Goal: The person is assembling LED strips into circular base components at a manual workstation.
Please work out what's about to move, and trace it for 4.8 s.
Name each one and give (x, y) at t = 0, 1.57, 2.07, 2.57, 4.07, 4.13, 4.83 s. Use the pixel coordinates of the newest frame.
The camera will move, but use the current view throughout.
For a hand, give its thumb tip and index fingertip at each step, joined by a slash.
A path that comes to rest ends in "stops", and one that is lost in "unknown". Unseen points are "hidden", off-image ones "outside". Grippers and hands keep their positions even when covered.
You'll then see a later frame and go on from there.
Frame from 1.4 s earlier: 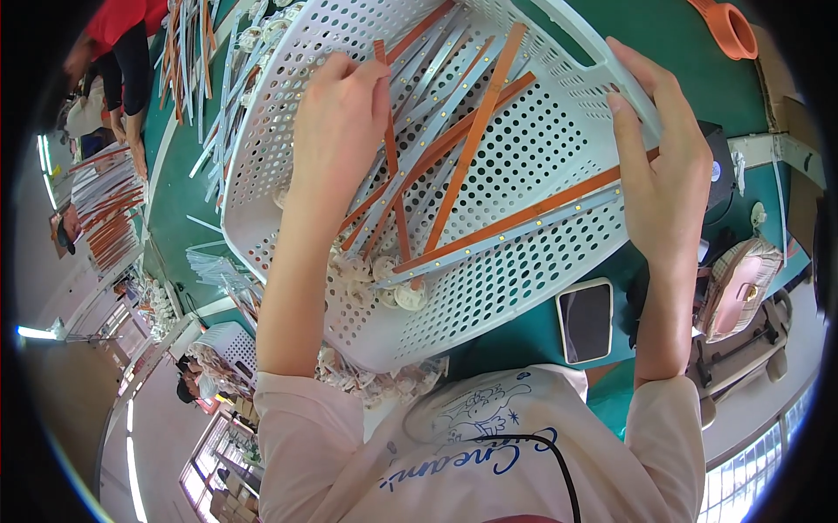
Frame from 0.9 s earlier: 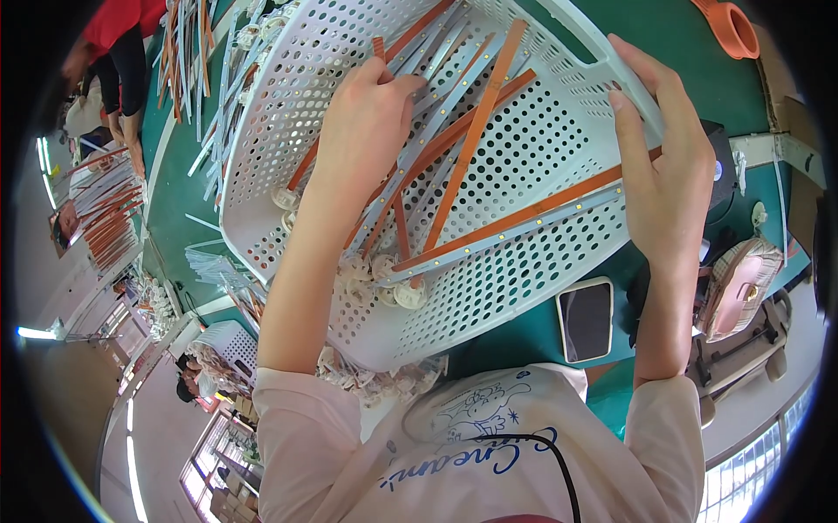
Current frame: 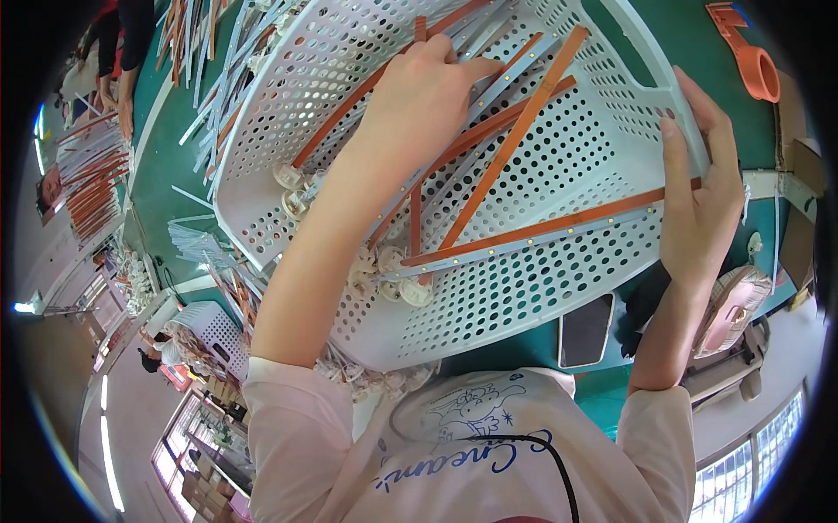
white perforated plastic basket: (458, 163) (454, 173) (466, 169) (477, 164) (484, 160) stops
left hand: (456, 88)/(492, 69) (482, 74)/(475, 58) (478, 78)/(469, 70) (480, 84)/(473, 74) (486, 62)/(479, 60) (490, 67)/(480, 66) (509, 104)/(469, 52)

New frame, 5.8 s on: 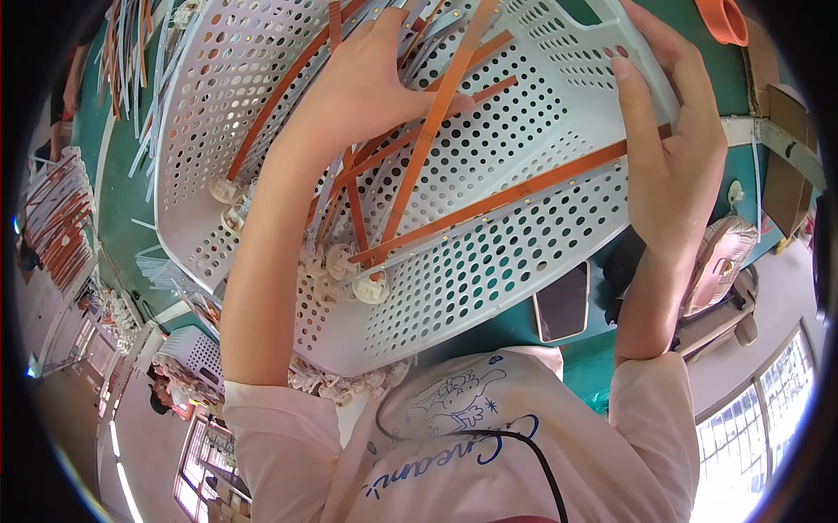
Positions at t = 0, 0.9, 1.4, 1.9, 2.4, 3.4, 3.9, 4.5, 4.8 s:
white perforated plastic basket: (414, 141) (411, 143) (403, 142) (336, 243) (281, 322) (295, 282) (357, 154) stops
bunch of orange and white LED strips: (371, 135) (368, 137) (349, 131) (309, 160) stops
left hand: (459, 96)/(408, 23) (450, 100)/(406, 25) (382, 158)/outside (467, 192)/(465, 65) (267, 373)/(216, 357) (176, 274)/(174, 244) (280, 297)/(270, 301) (290, 309)/(290, 307) (271, 396)/(277, 377)

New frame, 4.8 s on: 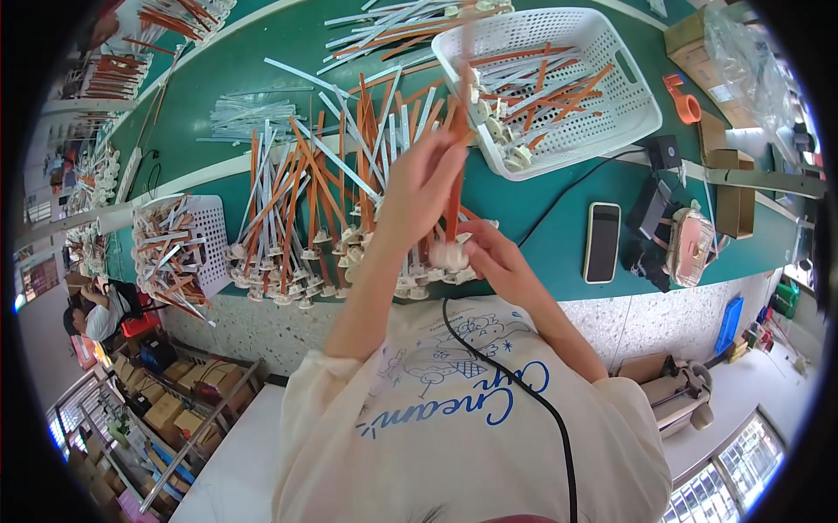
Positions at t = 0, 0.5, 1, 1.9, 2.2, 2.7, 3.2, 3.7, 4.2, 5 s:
LED strip with round base: (460, 144) (536, 50) (540, 57) hidden hidden hidden hidden hidden hidden hidden
LED strip with round base: hidden hidden hidden hidden hidden hidden (323, 174) (511, 62) hidden hidden
LED strip with round base: hidden hidden hidden hidden hidden hidden hidden hidden (345, 150) (486, 25)
left hand: (465, 148)/(463, 150) (527, 81)/(520, 65) (356, 190)/(329, 175) (513, 65)/(520, 56) (509, 58)/(511, 48) (404, 145)/(394, 124) (331, 202)/(327, 193) (496, 69)/(499, 54) (368, 171)/(354, 164) (523, 16)/outside
right hand: (467, 247)/(458, 234) (526, 253)/(515, 248) (507, 245)/(505, 237) (523, 259)/(526, 247) (518, 257)/(520, 246) (510, 261)/(511, 253) (484, 262)/(481, 253) (491, 268)/(492, 259) (496, 263)/(494, 255) (499, 263)/(497, 253)

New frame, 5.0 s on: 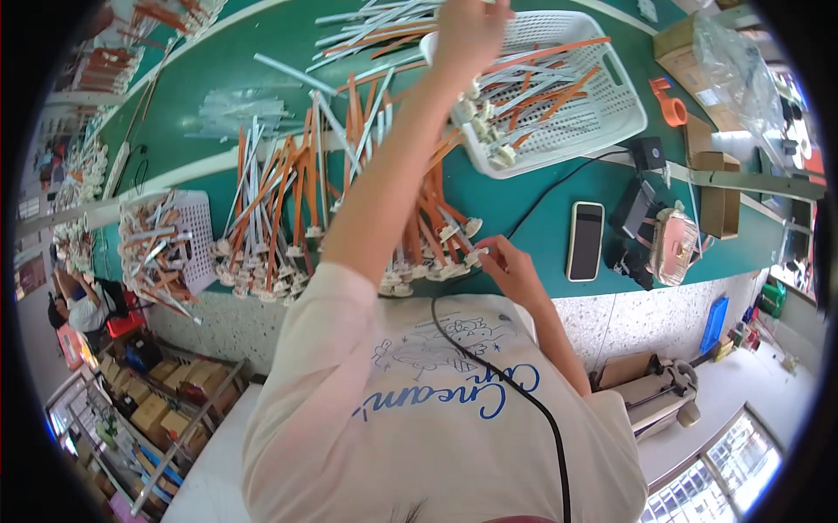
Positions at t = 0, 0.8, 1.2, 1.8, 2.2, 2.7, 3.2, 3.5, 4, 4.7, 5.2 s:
LED strip with round base: (482, 26) (522, 45) stops
LED strip with round base: hidden hidden hidden (280, 181) (275, 154) (363, 141) (381, 128) (517, 111) (564, 73) (547, 99) hidden
LED strip with round base: hidden hidden hidden (255, 186) (240, 184) (281, 171) (357, 139) (362, 136) (359, 135) (366, 160) (584, 65)
LED strip with round base: hidden hidden hidden (260, 189) (251, 176) (302, 147) (370, 128) (374, 135) (370, 134) (471, 105) (653, 225)
left hand: (518, 19)/outside (504, 79)/(505, 57) (368, 203)/(359, 192) (279, 200)/(288, 197) (288, 212)/(303, 209) (348, 212)/(368, 209) (378, 196)/(390, 176) (387, 194)/(393, 176) (386, 196)/(394, 182) (397, 179)/(398, 158) (545, 79)/(551, 70)
right hand: (485, 259)/(484, 249) (496, 252)/(494, 242) (456, 235)/(453, 226) (467, 249)/(463, 241) (453, 247)/(447, 237) (417, 222)/(408, 194) (437, 227)/(433, 204) (492, 194)/(481, 188) (523, 92)/(515, 95) (456, 200)/(451, 182) (599, 202)/(596, 194)

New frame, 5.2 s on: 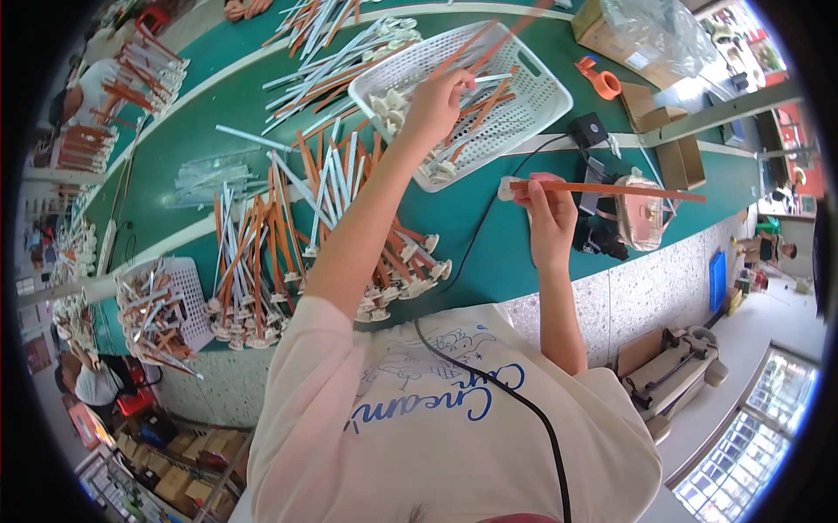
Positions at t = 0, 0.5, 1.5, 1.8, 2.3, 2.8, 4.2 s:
LED strip with round base: (478, 63) (454, 82) hidden hidden hidden hidden hidden
LED strip with round base: (596, 188) (572, 196) (552, 251) (534, 264) (537, 245) (523, 221) (525, 205)
left hand: (461, 89)/(465, 79) (465, 186)/(474, 169) (444, 251)/(405, 208) (433, 260)/(393, 234) (436, 243)/(406, 202) (418, 229)/(394, 197) (427, 211)/(413, 178)
right hand: (537, 183)/(533, 177) (547, 197)/(536, 190) (501, 227)/(513, 216) (483, 248)/(503, 232) (484, 230)/(505, 215) (468, 206)/(481, 196) (484, 192)/(493, 183)

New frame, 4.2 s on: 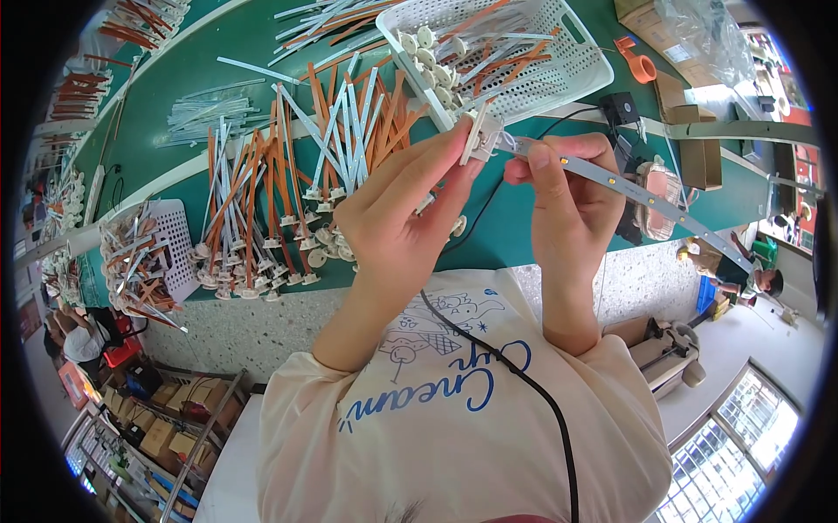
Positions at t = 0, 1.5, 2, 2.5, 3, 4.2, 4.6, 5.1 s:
LED strip with round base: (609, 180) (622, 189) (597, 115) (540, 38) (525, 26) (525, 26) hidden hidden
LED strip with round base: hidden hidden hidden hidden hidden (353, 162) (431, 108) (520, 22)
left hand: (469, 164)/(463, 123) (484, 172)/(482, 132) (437, 149)/(416, 101) (373, 213)/(357, 205) (323, 189)/(310, 184) (342, 220)/(330, 212) (389, 223)/(384, 206) (369, 229)/(352, 217)
right hand: (543, 153)/(552, 145) (550, 158)/(558, 142) (519, 92)/(516, 86) (474, 64)/(488, 59) (516, 116)/(517, 99) (485, 47)/(490, 43) (409, 163)/(390, 164) (479, 36)/(475, 39)

